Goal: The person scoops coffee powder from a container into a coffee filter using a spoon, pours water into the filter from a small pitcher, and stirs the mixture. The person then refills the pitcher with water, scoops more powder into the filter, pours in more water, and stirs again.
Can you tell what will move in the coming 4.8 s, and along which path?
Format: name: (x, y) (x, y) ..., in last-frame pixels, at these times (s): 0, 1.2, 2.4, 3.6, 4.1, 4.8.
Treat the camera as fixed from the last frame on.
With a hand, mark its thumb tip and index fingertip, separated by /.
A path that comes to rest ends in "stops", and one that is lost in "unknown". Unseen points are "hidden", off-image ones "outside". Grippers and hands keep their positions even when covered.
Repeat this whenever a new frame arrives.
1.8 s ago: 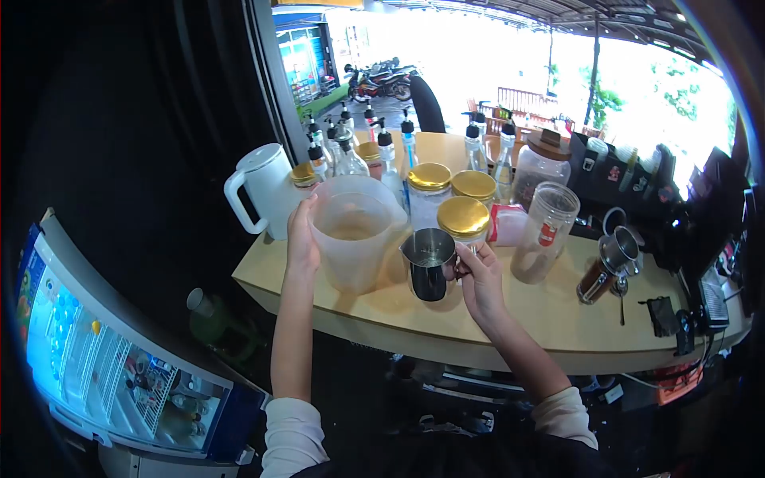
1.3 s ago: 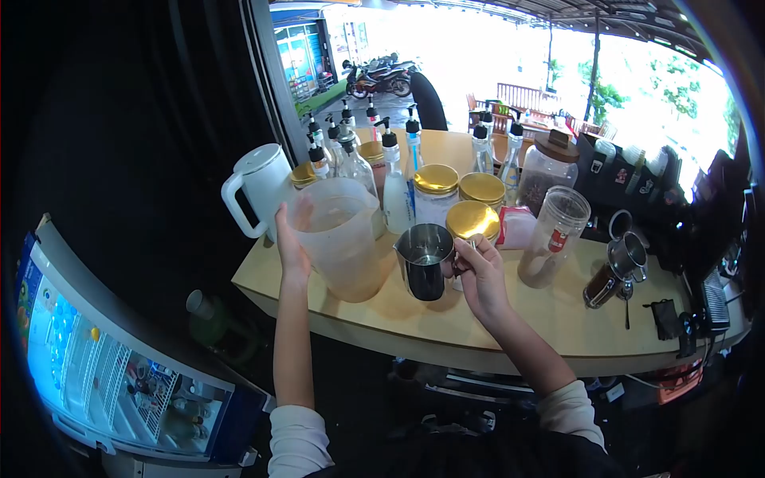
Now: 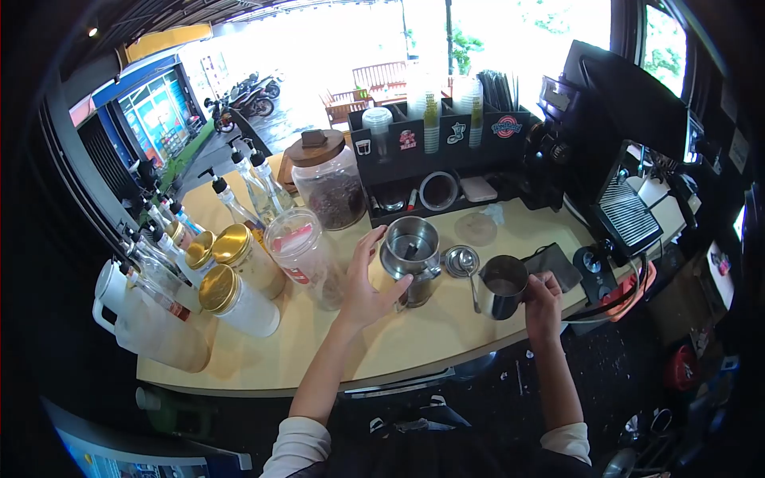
small steel pitcher: (503, 286) (496, 251) stops
clear coffee powder jar: (308, 259) (311, 256) (333, 276) stops
left hand: (408, 275)/(382, 230) (348, 281)/(293, 270) (337, 305)/(304, 264) stops
right hand: (532, 276)/(538, 280) (540, 247)/(547, 243) (349, 285)/(345, 281) (338, 291)/(334, 282) (330, 289)/(332, 285) (339, 292)/(338, 287)

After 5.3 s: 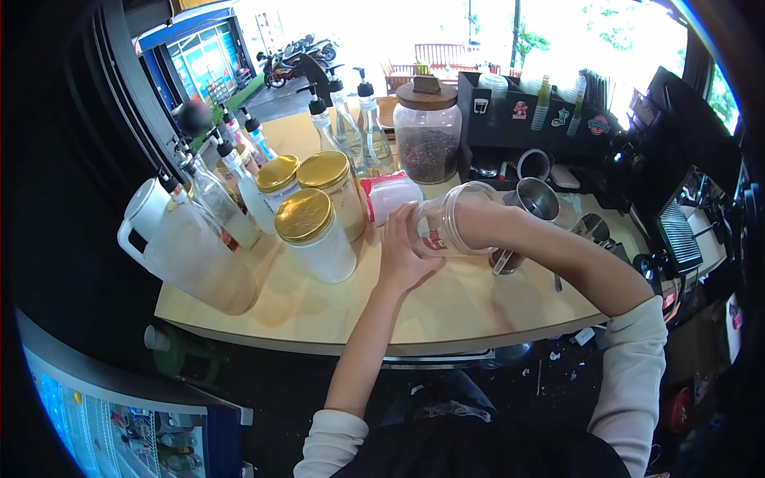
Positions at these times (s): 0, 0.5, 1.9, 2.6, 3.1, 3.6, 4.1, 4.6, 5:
clear coffee powder jar: (452, 222) (450, 221) (421, 211) (414, 213) (417, 210) (419, 210) (421, 210) stops
white plastic spoon: hidden hidden (563, 178) (550, 184) (557, 183) (563, 201) (560, 205) (533, 169) (446, 157)
right hand: (452, 242)/(440, 231) (460, 238)/(452, 236) (590, 192)/(584, 179) (575, 202)/(569, 188) (581, 204)/(575, 185) (587, 225)/(584, 205) (590, 235)/(582, 209) (576, 198)/(565, 169) (479, 167)/(454, 154)

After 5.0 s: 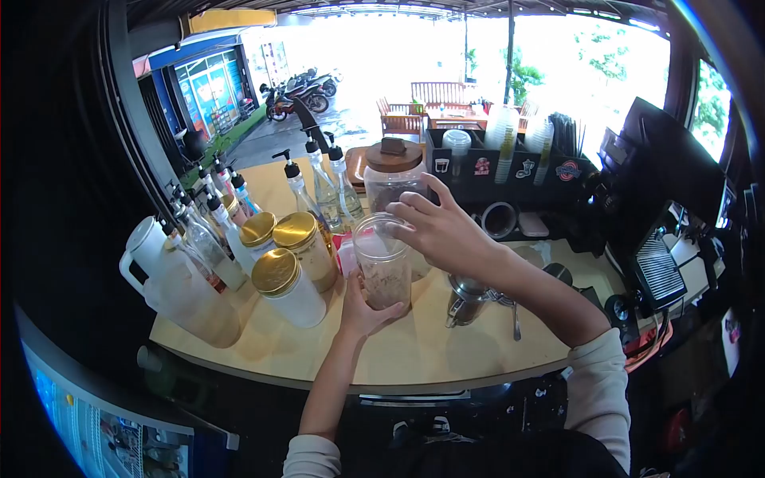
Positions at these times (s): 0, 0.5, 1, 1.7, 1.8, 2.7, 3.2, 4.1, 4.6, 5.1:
small steel pitcher: (556, 277) (556, 277) (552, 286) (551, 286) (551, 286) (535, 246) (531, 241) (527, 237) (532, 234) (531, 229)
left hand: (402, 305)/(363, 265) (384, 290)/(334, 260) (480, 290)/(467, 242) (481, 299)/(466, 259) stops
right hand: (417, 237)/(393, 227) (566, 264)/(570, 246) (575, 286)/(570, 292) (572, 288)/(569, 297) (571, 287)/(570, 296) (557, 225)/(568, 235) (544, 219)/(556, 223) (535, 217)/(551, 219) (542, 211)/(556, 215) (538, 207)/(551, 209)

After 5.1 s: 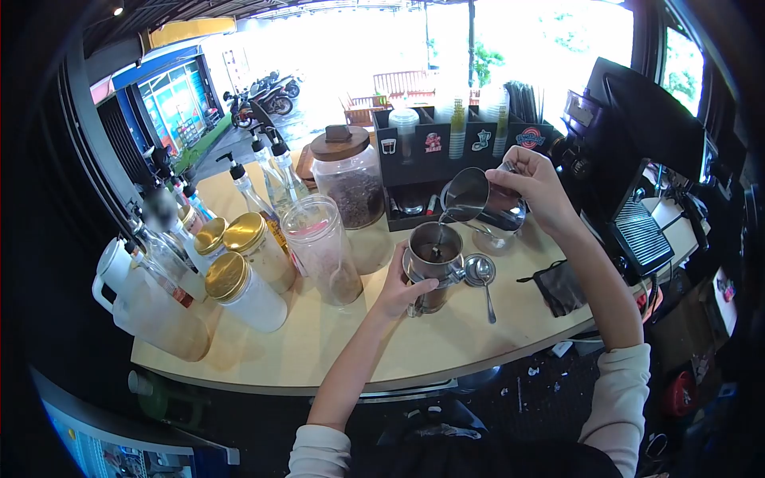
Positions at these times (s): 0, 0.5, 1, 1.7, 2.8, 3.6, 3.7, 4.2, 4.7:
small steel pitcher: (484, 198) (488, 197) (508, 230) (518, 258) (523, 249) stops
metal spoon: (488, 293) (488, 293) (488, 293) (488, 293) (474, 301) (456, 226) (454, 224) (457, 232) (454, 237)
right hand: (489, 173)/(505, 174) (494, 172)/(510, 173) (527, 209)/(539, 214) (541, 250)/(545, 255) (486, 301)/(477, 298) (457, 218)/(458, 208) (459, 221)/(457, 213) (466, 230)/(461, 224) (460, 241)/(460, 227)

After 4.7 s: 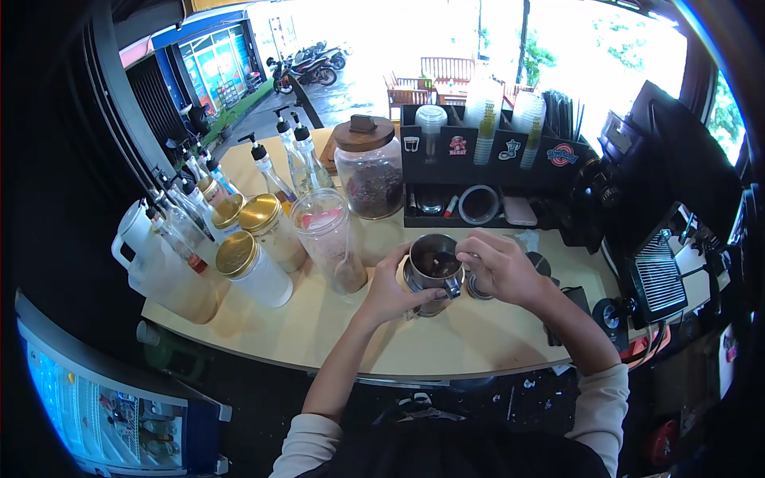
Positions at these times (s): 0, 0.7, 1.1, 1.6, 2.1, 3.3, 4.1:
left hand: (441, 295)/(421, 243) (441, 295)/(422, 245) (442, 295)/(422, 244) (441, 295)/(421, 244) (441, 295)/(420, 245) (443, 291)/(434, 235) (443, 291)/(442, 230)
right hand: (458, 262)/(459, 249) (459, 274)/(459, 263) (462, 269)/(462, 258) (457, 268)/(459, 257) (458, 264)/(458, 253) (466, 276)/(464, 264) (476, 282)/(474, 269)

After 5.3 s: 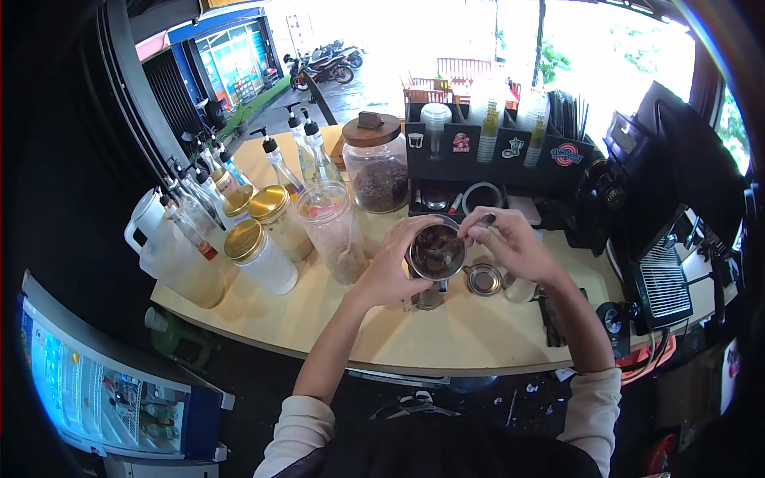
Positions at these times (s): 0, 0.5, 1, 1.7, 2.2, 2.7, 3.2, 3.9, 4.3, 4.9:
metal spoon: (464, 233) (459, 232) (458, 235) (460, 238) (458, 241) (452, 248) (455, 240) (459, 247) (452, 256) (462, 247)
right hand: (470, 229)/(464, 238) (465, 228)/(459, 233) (459, 230)/(456, 235) (460, 240)/(456, 241) (457, 241)/(453, 240) (456, 244)/(454, 243) (456, 243)/(453, 243) (462, 244)/(459, 242) stops

